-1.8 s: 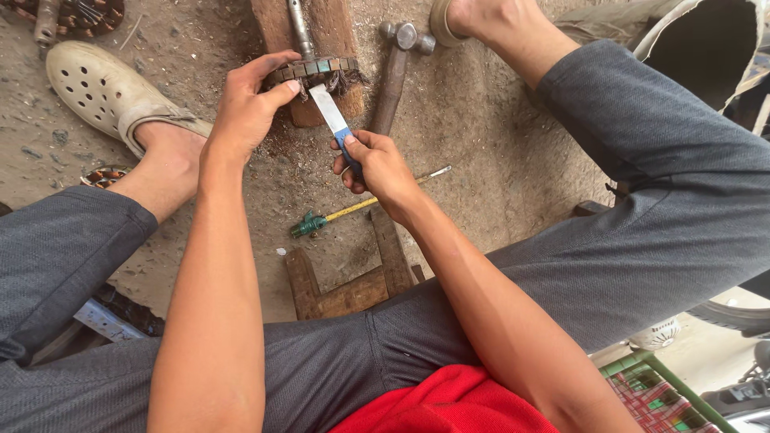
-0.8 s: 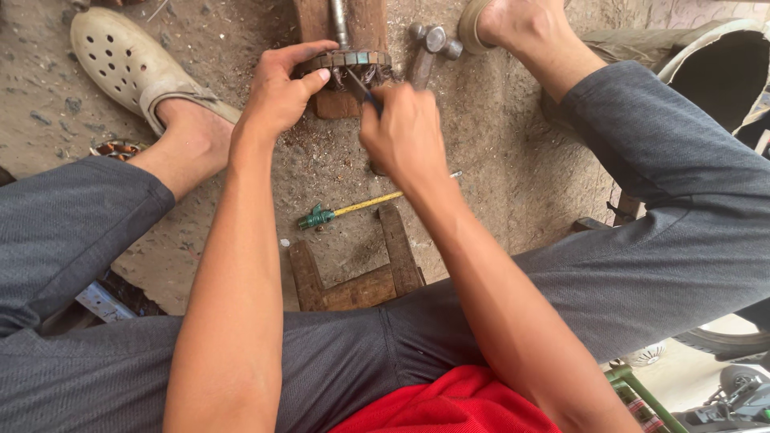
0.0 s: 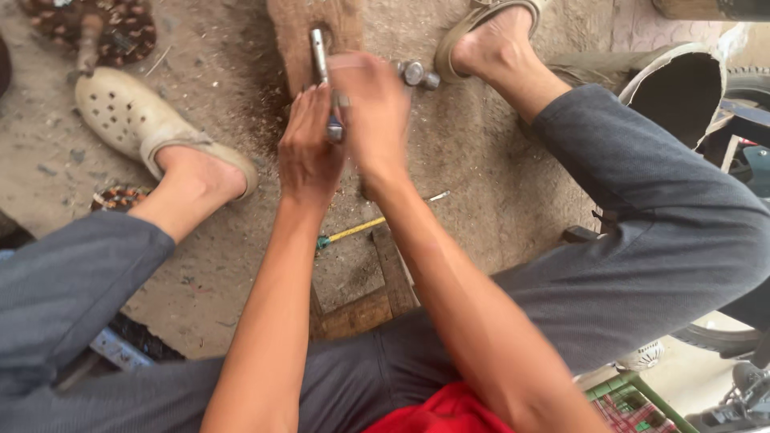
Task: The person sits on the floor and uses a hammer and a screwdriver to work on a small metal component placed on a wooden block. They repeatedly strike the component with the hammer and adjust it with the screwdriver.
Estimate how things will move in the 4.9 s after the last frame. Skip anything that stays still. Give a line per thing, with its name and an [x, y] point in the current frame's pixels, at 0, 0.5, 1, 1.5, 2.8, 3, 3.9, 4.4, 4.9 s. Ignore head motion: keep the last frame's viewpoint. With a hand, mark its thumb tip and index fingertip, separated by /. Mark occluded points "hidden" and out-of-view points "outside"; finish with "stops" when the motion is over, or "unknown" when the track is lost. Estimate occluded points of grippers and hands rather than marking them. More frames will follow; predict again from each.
flat chisel with blue handle: [336, 123] [329, 121] [334, 115] hidden [233, 58] [229, 77] [309, 136] [303, 137] [284, 129]
ball-peen hammer with wooden handle: [413, 90] [402, 110] [417, 195] [381, 214] [483, 211] [488, 222] [494, 223] [493, 217] [468, 195]
left hand: [345, 103]/[326, 77] [331, 102]/[325, 76] [337, 118]/[323, 83] [343, 108]/[333, 84] [253, 40]/[262, 65] [260, 70]/[248, 80] [327, 136]/[321, 140] [313, 142]/[302, 132] [300, 129]/[284, 123]
right hand: [350, 78]/[361, 64] [387, 135]/[406, 144] [434, 252]/[452, 226] [408, 264]/[426, 244] [473, 227]/[459, 238] [473, 222]/[458, 236] [466, 205]/[444, 217] [462, 202]/[443, 213] [436, 200]/[448, 189]

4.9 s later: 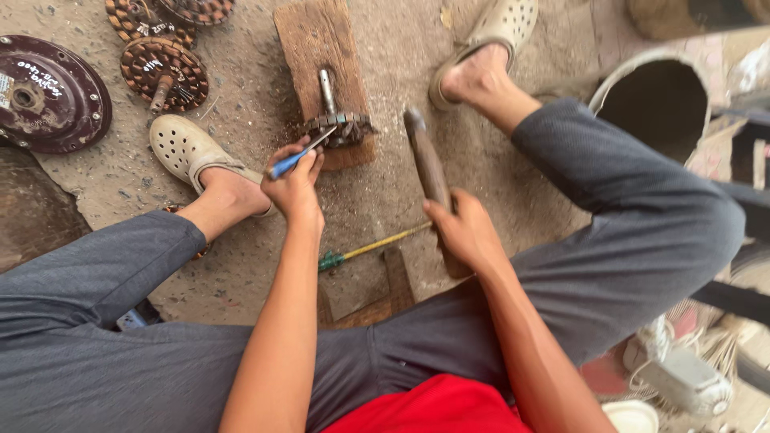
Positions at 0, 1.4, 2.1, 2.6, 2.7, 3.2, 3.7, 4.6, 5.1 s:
metal fan stator with shaft: [336, 123] [329, 128] [324, 130] [325, 145] [330, 136] [333, 133] [328, 132] [328, 119] [325, 126]
flat chisel with blue handle: [300, 154] [330, 151] [315, 148] [320, 153] [321, 151] [325, 145] [330, 146] [338, 148] [341, 149]
ball-peen hammer with wooden handle: [432, 183] [340, 215] [340, 215] [340, 215] [340, 215] [340, 215] [340, 215] [423, 153] [360, 183]
left hand: [312, 154]/[300, 149] [306, 159]/[303, 119] [316, 166]/[296, 119] [306, 160]/[305, 146] [307, 159]/[307, 148] [306, 151]/[309, 136] [331, 155]/[332, 153] [325, 157]/[352, 128] [335, 151]/[344, 136]
right hand: [423, 204]/[439, 198] [349, 179]/[336, 157] [338, 162]/[331, 153] [341, 153]/[334, 150] [345, 152]/[339, 148] [346, 156]/[332, 147] [335, 153]/[328, 146] [425, 189]/[441, 201] [395, 243]/[398, 234]

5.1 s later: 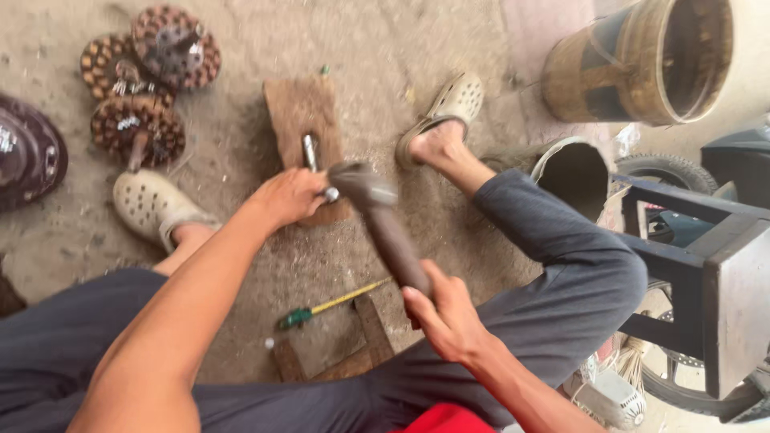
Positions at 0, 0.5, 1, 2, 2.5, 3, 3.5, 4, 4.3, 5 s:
metal fan stator with shaft: [316, 171] [315, 186] [325, 181] [332, 176] [328, 171] [318, 167] [317, 160] [317, 157] [320, 154] [320, 173]
flat chisel with blue handle: [330, 192] [329, 201] [332, 182] [315, 193] [323, 189] [329, 183] [334, 178] [332, 173] [313, 172] [262, 168]
ball-peen hammer with wooden handle: [389, 235] [380, 235] [437, 225] [457, 251] [450, 252] [386, 245] [397, 232] [426, 219] [393, 233] [467, 251]
left hand: [324, 194]/[333, 180] [322, 193]/[335, 178] [331, 191]/[331, 180] [324, 186]/[313, 187] [332, 176]/[329, 166] [342, 179]/[335, 164] [334, 171]/[332, 168] [327, 200]/[326, 180] [341, 188]/[338, 170] [278, 142]/[282, 150]
right hand: [406, 285]/[403, 276] [404, 274]/[409, 279] [448, 269]/[437, 281] [452, 271]/[431, 286] [446, 273]/[429, 289] [402, 291]/[410, 280] [410, 281]/[425, 279] [419, 283]/[424, 278] [401, 289]/[420, 284] [468, 279]/[443, 288]

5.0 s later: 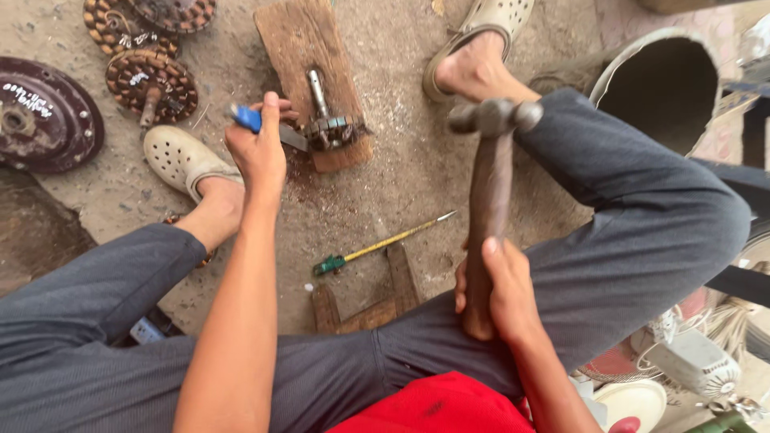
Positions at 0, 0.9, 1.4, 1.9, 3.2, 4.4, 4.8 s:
flat chisel with blue handle: [267, 127] [346, 129] [321, 131] [276, 149] [338, 133] [330, 136] [324, 139]
ball-peen hammer with wooden handle: [488, 204] [434, 181] [414, 173] [410, 153] [420, 152] stops
left hand: [276, 98]/[287, 106] [348, 128]/[334, 98] [333, 125]/[324, 113] [299, 153]/[295, 152] [291, 160]/[298, 112] [324, 154]/[315, 111] [328, 128]/[312, 97]
right hand: [488, 238]/[465, 248] [439, 234]/[441, 240] [419, 225]/[422, 232] [411, 183]/[430, 178] [352, 144]/[349, 130] [335, 143]/[338, 134] [378, 95]/[378, 86]

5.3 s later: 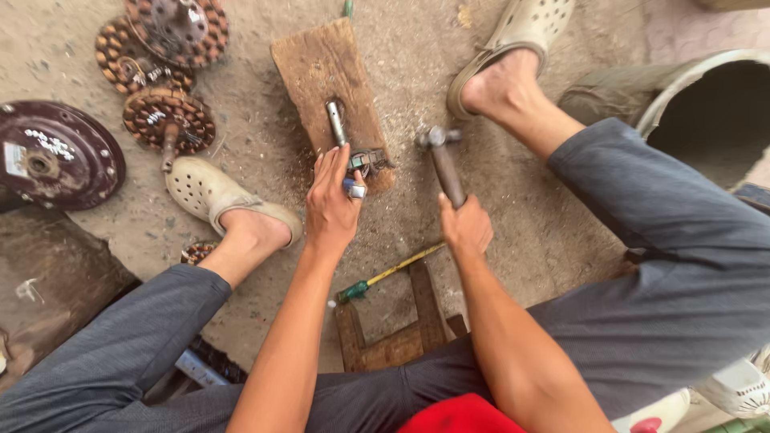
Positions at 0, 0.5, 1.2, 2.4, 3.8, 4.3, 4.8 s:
metal fan stator with shaft: [354, 156] [352, 163] [363, 156] [362, 158] [346, 170] [346, 170] [353, 166]
flat chisel with blue handle: [354, 186] [358, 176] [371, 171] [366, 174] [377, 249] [383, 204] [367, 192]
ball-peen hammer with wooden handle: [446, 174] [411, 253] [440, 266] [404, 258] [438, 203] stops
left hand: [354, 176]/[342, 145] [369, 184]/[351, 149] [378, 193]/[356, 151] [362, 187]/[364, 154] [371, 259]/[355, 255] [298, 189]/[293, 170] [323, 179]/[321, 161]
right hand: [440, 199]/[461, 208] [432, 290]/[442, 291] [429, 317]/[437, 293] [427, 312]/[448, 303] [392, 254]/[380, 229] [392, 215]/[388, 204] [378, 202]/[381, 204]

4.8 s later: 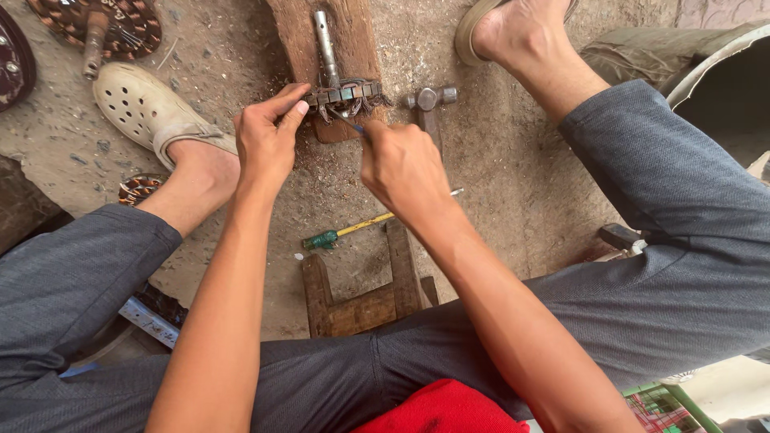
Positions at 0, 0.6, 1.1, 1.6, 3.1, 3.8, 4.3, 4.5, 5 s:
flat chisel with blue handle: [356, 126] [356, 133] [357, 135] [348, 138] [348, 131] [362, 155] [522, 218] [503, 213] [380, 157]
left hand: [303, 107]/[301, 83] [302, 106]/[302, 86] [299, 102]/[297, 82] [302, 105]/[300, 85] [296, 99]/[294, 79] [306, 117]/[306, 87] [324, 106]/[321, 91] [322, 102]/[321, 90] [328, 121]/[328, 77]
right hand: [368, 140]/[372, 143] [365, 132]/[359, 146] [366, 154]/[366, 143] [360, 161]/[362, 165] [364, 153]/[362, 148] [376, 175]/[379, 172] [519, 240]/[514, 240] [504, 237]/[506, 216] [387, 178]/[384, 171]

